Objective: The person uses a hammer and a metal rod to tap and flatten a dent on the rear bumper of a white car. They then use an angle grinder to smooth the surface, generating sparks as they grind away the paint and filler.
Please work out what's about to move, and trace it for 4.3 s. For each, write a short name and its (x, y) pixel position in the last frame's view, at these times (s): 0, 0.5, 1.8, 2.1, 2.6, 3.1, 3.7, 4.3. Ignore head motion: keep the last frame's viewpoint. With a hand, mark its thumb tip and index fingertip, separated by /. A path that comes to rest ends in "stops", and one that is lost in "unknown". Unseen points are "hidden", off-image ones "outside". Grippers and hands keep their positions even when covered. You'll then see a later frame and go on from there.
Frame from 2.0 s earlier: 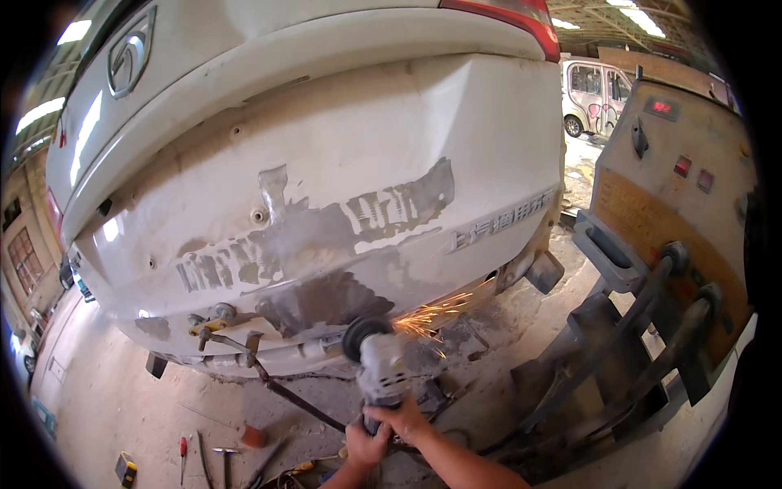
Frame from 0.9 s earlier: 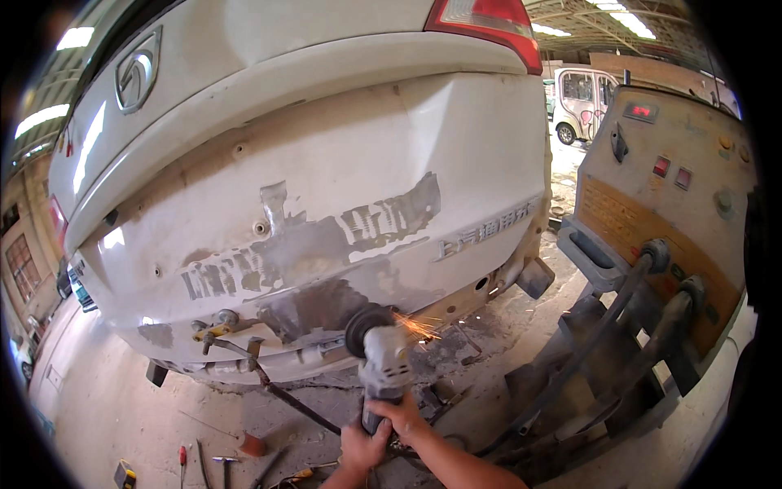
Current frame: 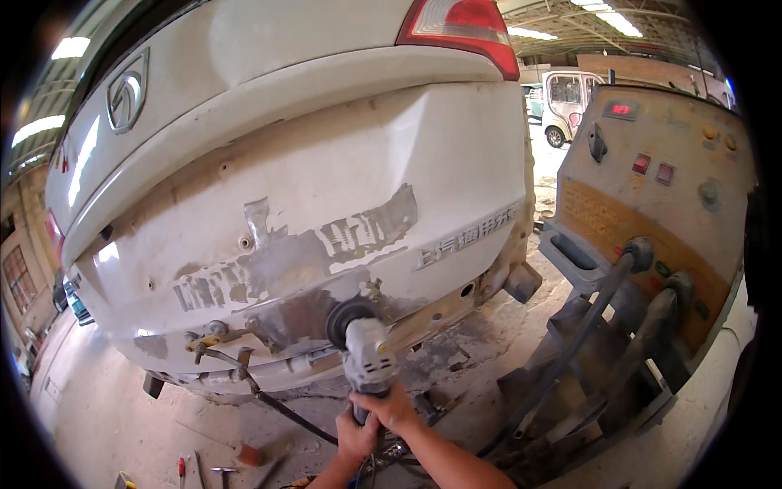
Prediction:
grey angle grinder: (367, 355) (383, 333) (357, 352) (346, 363) (364, 328) (363, 361) (380, 354) (391, 348)
left hand: (380, 409)/(368, 399) (386, 396)/(373, 388) (381, 404)/(373, 396) (373, 407)/(366, 397) (369, 391)/(363, 383) (381, 413)/(368, 401) (385, 408)/(371, 398) (387, 407)/(372, 400)
right hand: (354, 397)/(359, 378) (363, 377)/(368, 360) (352, 392)/(355, 379) (345, 402)/(347, 386) (345, 376)/(349, 363) (354, 400)/(356, 382) (365, 394)/(367, 380) (367, 396)/(370, 376)

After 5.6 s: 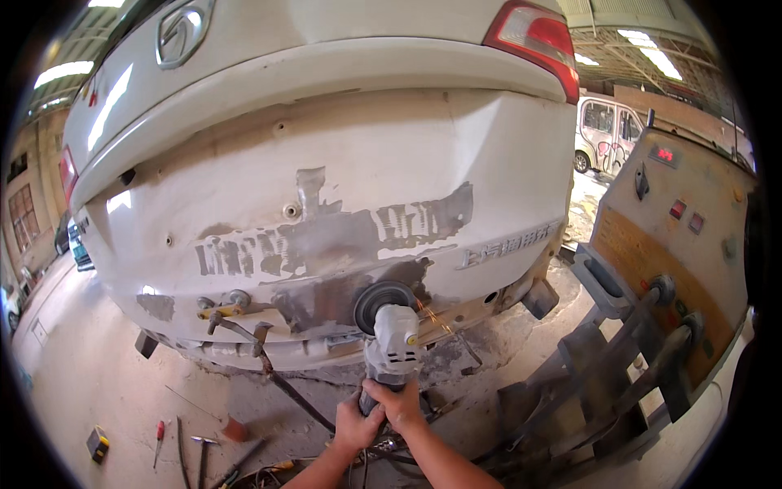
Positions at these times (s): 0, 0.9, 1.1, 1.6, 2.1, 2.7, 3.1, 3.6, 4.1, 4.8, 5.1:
grey angle grinder: (391, 341) (331, 359) (363, 333) (351, 380) (357, 368) (367, 375) (378, 370) (368, 372) (362, 382) stops
left hand: (384, 408)/(373, 396) (357, 410)/(361, 401) (365, 401)/(365, 393) (377, 422)/(376, 411) (370, 420)/(371, 411) (378, 429)/(372, 417) (380, 424)/(371, 412) (381, 427)/(371, 413) (377, 433)/(371, 426) (375, 436)/(366, 425) (375, 436)/(363, 426)
right hand: (363, 390)/(370, 374) (327, 398)/(334, 383) (338, 381)/(346, 368) (344, 412)/(352, 401) (342, 408)/(348, 397) (352, 416)/(358, 397) (359, 411)/(364, 392) (354, 413)/(358, 395) (349, 421)/(354, 404) (352, 420)/(360, 399) (352, 421)/(360, 396)

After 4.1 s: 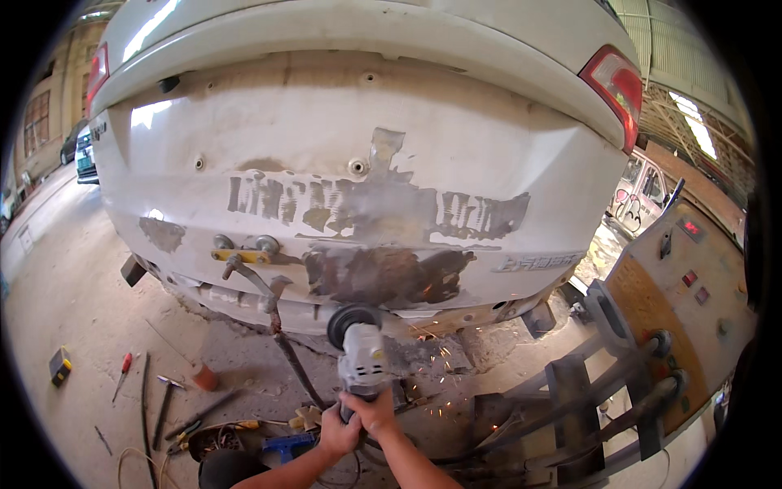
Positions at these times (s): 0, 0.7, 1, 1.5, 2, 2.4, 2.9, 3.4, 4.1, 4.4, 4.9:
grey angle grinder: (362, 358) (362, 360) (365, 359) (376, 342) (372, 330) (358, 332) (350, 311) (324, 307) (342, 311) (380, 308) (379, 310)
left hand: (365, 413)/(358, 405) (363, 416)/(353, 403) (364, 416)/(350, 403) (370, 403)/(358, 387) (370, 395)/(357, 380) (363, 393)/(356, 381) (352, 380)/(350, 371) (339, 380)/(340, 373) (348, 383)/(346, 373) (365, 380)/(357, 367) (371, 380)/(358, 368)
right hand: (343, 397)/(350, 379) (345, 396)/(355, 375) (346, 396)/(357, 372) (350, 384)/(359, 361) (348, 375)/(353, 359) (338, 374)/(343, 363) (326, 361)/(334, 350) (311, 357)/(320, 346) (331, 358)/(338, 348) (350, 356)/(357, 343) (353, 354)/(358, 343)

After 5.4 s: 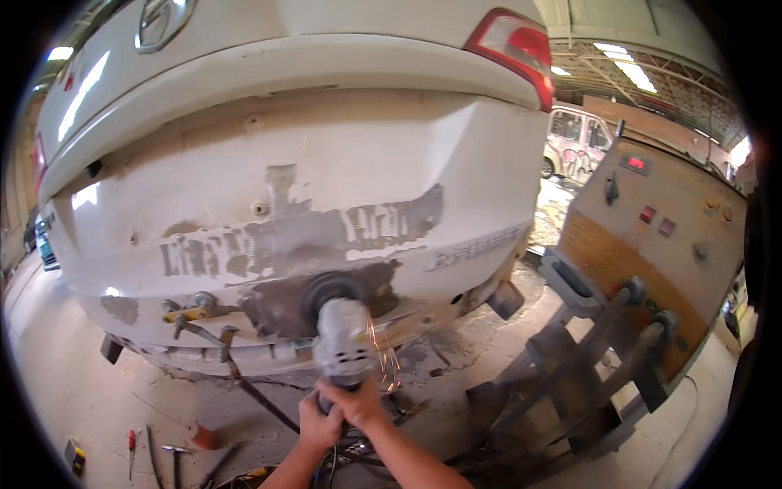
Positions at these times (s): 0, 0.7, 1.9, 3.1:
grey angle grinder: (342, 336) (369, 329) (365, 363) (372, 371)
left hand: (346, 401)/(331, 391) (361, 394)/(345, 387) (370, 423)/(350, 403) (364, 440)/(344, 427)
right hand: (321, 388)/(325, 374) (340, 372)/(347, 355) (350, 401)/(354, 380) (351, 405)/(354, 402)

